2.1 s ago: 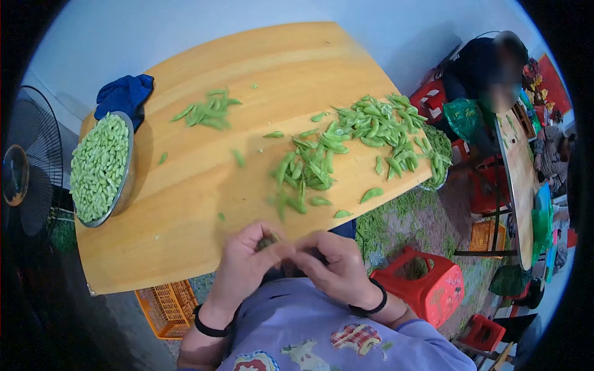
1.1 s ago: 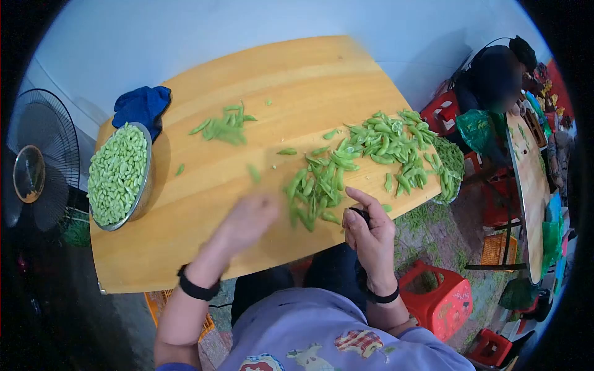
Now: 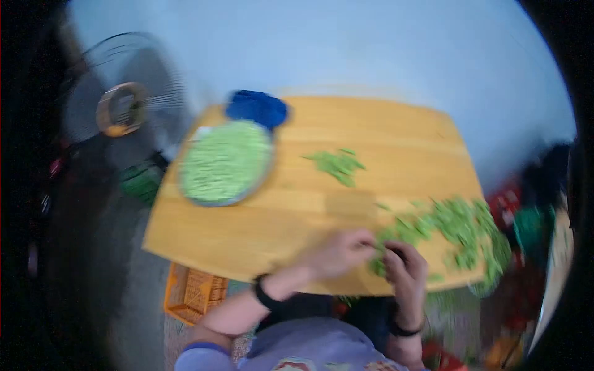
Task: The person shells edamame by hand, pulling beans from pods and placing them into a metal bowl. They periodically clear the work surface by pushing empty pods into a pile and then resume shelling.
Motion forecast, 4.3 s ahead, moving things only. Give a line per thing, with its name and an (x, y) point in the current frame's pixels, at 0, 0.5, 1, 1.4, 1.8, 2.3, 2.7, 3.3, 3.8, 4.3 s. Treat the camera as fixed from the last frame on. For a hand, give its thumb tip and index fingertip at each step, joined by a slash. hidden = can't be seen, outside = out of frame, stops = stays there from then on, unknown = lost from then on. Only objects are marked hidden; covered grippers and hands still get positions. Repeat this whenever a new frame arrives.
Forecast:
green edamame pod: (379, 247) (368, 263) (369, 271) (377, 279) (374, 275) (374, 263) (361, 275) (358, 266) (359, 268) (361, 257)
small black peeling tool: (396, 252) (384, 266) (387, 275) (396, 277) (396, 269) hidden hidden hidden (373, 270) (378, 260)
left hand: (372, 252)/(373, 248) (363, 266)/(359, 260) (362, 272)/(357, 268) (372, 281)/(365, 284) (367, 275)/(377, 277) (369, 267)/(364, 262) (360, 282)/(350, 276) (361, 273)/(351, 263) (357, 272)/(355, 276) (356, 250)/(356, 251)
right hand: (389, 253)/(387, 247) (379, 264)/(373, 261) (380, 275)/(375, 271) (388, 275)/(387, 271) (384, 275)/(382, 267) (377, 261)/(380, 263) (369, 269)/(367, 273) (368, 264)/(365, 271) (365, 270)/(363, 269) (370, 261)/(371, 259)

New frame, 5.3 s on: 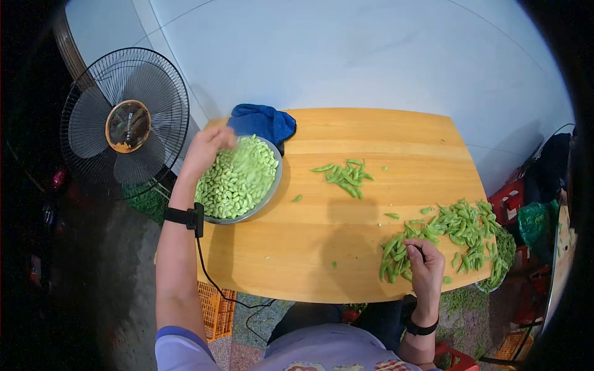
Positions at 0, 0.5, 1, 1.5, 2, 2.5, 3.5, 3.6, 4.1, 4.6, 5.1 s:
green edamame pod: (323, 168) (323, 168) (325, 166) (367, 241) (373, 282) (378, 284) (382, 280) (383, 281) (379, 275) (386, 271) (389, 272)
small black peeling tool: (418, 250) (418, 254) (419, 265) (416, 266) (394, 291) (394, 293) (402, 286) (401, 285) (395, 288) (402, 277) (404, 282)
left hand: (229, 140)/(233, 137) (221, 142)/(228, 127) (318, 166)/(317, 164) (361, 234)/(362, 229) (375, 279)/(376, 268) (382, 283)/(383, 276) (388, 283)/(386, 282) (385, 284)/(385, 283) (376, 267)/(379, 261) (380, 274)/(379, 267) (380, 276)/(387, 284)
right hand: (411, 249)/(410, 245) (410, 251)/(409, 247) (411, 265)/(414, 265) (406, 269)/(406, 262) (387, 298)/(380, 294) (386, 299)/(381, 293) (392, 289)/(389, 291) (394, 287)/(391, 288) (385, 286)/(386, 285) (389, 281)/(389, 282) (389, 286)/(390, 282)

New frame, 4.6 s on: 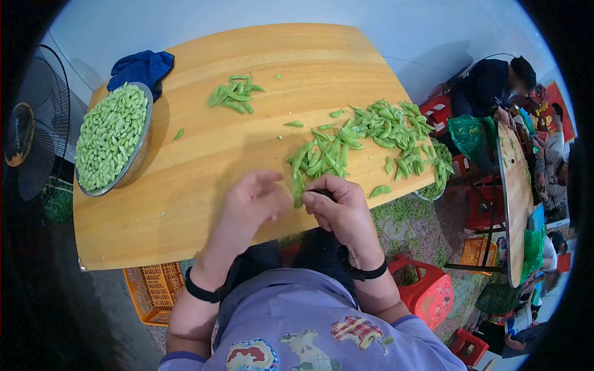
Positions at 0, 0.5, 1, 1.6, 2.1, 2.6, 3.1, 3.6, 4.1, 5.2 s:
green edamame pod: (298, 190) (300, 190) (292, 194) (291, 195) (288, 216) (275, 188) (285, 196) (283, 176) (287, 177) hidden
small black peeling tool: (321, 194) (324, 199) (317, 198) (316, 200) (312, 213) (304, 192) (310, 195) (303, 193) (309, 186) hidden
left hand: (290, 195)/(286, 187) (288, 198)/(301, 207) (282, 206)/(290, 219) (282, 202)/(290, 206) (270, 198)/(274, 192) (268, 199)/(266, 199) (276, 204)/(272, 196) (273, 186)/(272, 186) (274, 202)/(281, 194) (271, 175)/(268, 186)
right hand: (305, 202)/(305, 204) (303, 209)/(304, 203) (301, 207)/(300, 200) (299, 205)/(302, 200) (304, 218)/(306, 209) (295, 197)/(289, 182) (295, 197)/(292, 195) (285, 190)/(286, 192) (292, 185)/(293, 183) (295, 193)/(285, 160)

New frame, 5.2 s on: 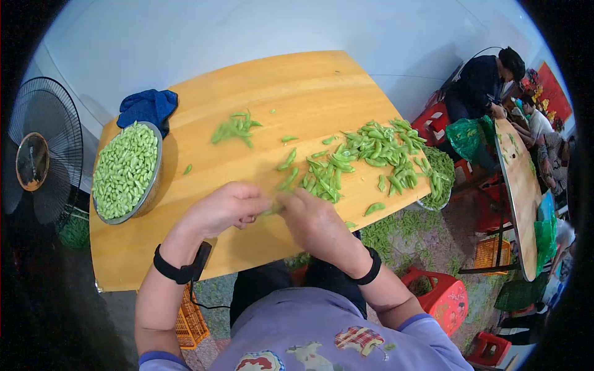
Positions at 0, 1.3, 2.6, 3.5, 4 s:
green edamame pod: (273, 210) (289, 222) (285, 216) (272, 207) (286, 221)
small black peeling tool: hidden (310, 231) (310, 223) (306, 214) (311, 211)
left hand: (268, 203)/(266, 212) (288, 204)/(284, 211) (287, 212)/(289, 216) (267, 204)/(262, 194) (280, 218)/(275, 207)
right hand: (290, 217)/(278, 189) (297, 235)/(295, 227) (292, 231)/(289, 230) (301, 217)/(297, 208) (297, 217)/(294, 217)

